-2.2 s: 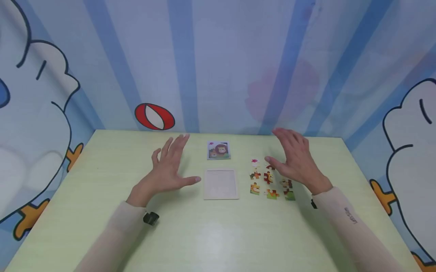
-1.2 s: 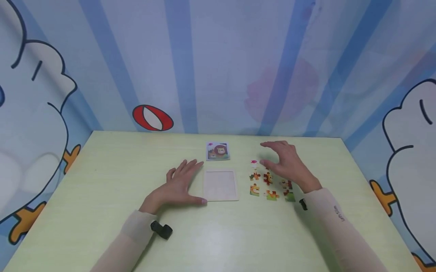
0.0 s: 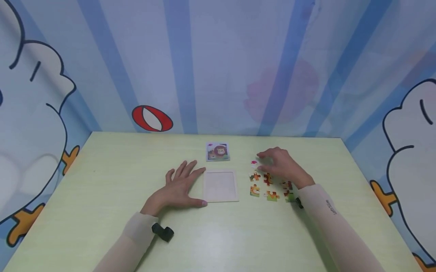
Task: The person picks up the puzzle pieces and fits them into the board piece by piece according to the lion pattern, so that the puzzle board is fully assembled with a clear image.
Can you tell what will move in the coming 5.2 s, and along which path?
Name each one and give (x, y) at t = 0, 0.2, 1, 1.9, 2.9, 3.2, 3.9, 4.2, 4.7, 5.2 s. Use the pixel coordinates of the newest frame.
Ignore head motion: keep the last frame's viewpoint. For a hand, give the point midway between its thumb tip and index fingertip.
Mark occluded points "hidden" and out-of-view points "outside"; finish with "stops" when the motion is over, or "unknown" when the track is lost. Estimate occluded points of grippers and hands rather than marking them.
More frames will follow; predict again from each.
white puzzle piece with pink spot: (255, 164) (255, 164) (255, 164) (256, 163) (254, 154) (250, 155) (238, 157) (233, 158) (226, 162) (218, 167)
right hand: (254, 159) (253, 161) (252, 164) (255, 160) (252, 152) (248, 152) (237, 154) (233, 155) (227, 158) (220, 162)

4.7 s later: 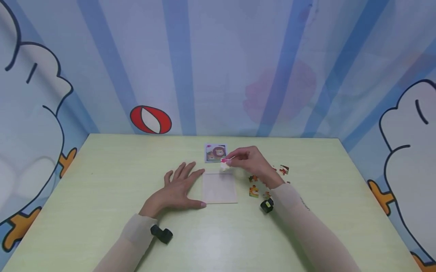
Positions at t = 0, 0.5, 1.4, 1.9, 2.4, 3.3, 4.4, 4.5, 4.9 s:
white puzzle piece with pink spot: (224, 163) (217, 168) (210, 176) stops
right hand: (225, 159) (218, 163) (212, 169) (211, 170) (211, 172) (211, 172) (212, 168) (214, 167) (224, 162)

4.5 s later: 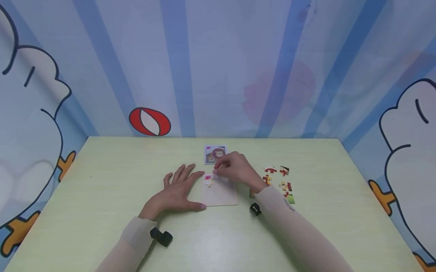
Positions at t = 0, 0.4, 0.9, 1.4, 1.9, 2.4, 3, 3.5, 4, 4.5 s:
white puzzle piece with red-brown arc: (270, 170) (270, 170) (270, 170) (270, 170) (270, 170) (270, 170) (269, 168) (269, 168) (266, 164) (259, 162)
right hand: (214, 168) (224, 163) (240, 161) (248, 160) (259, 161) (265, 165) (264, 167) (264, 166) (262, 163) (255, 159)

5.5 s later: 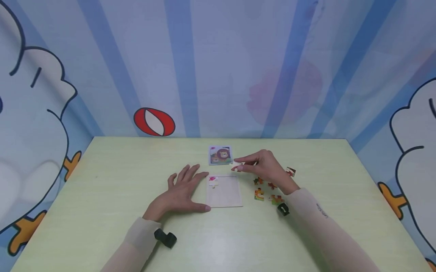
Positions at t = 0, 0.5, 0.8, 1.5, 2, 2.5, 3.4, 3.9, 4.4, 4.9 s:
white puzzle piece with red-brown arc: (236, 166) (229, 169) (227, 172) (224, 179) stops
right hand: (235, 162) (228, 165) (227, 167) (223, 172) (220, 173) (222, 174) (219, 173) (220, 173) (224, 175) (226, 171)

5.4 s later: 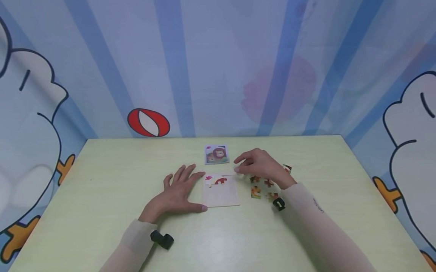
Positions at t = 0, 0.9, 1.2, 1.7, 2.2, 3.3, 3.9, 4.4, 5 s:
red and white puzzle piece with dark corner: (287, 168) (287, 168) (287, 168) (287, 168) (287, 169) (281, 162) (267, 160) (255, 166) (241, 172)
right hand: (233, 164) (263, 158) (272, 160) (280, 165) (280, 167) (276, 158) (262, 156) (251, 161) (238, 167)

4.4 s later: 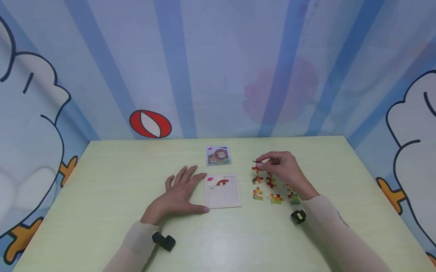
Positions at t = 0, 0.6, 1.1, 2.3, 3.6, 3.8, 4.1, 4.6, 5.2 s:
red and white puzzle piece with dark corner: (257, 166) (243, 173) (236, 178) (231, 181) stops
right hand: (253, 161) (240, 168) (233, 172) (227, 175) (226, 176) (226, 175) (227, 172) (239, 164) (254, 164)

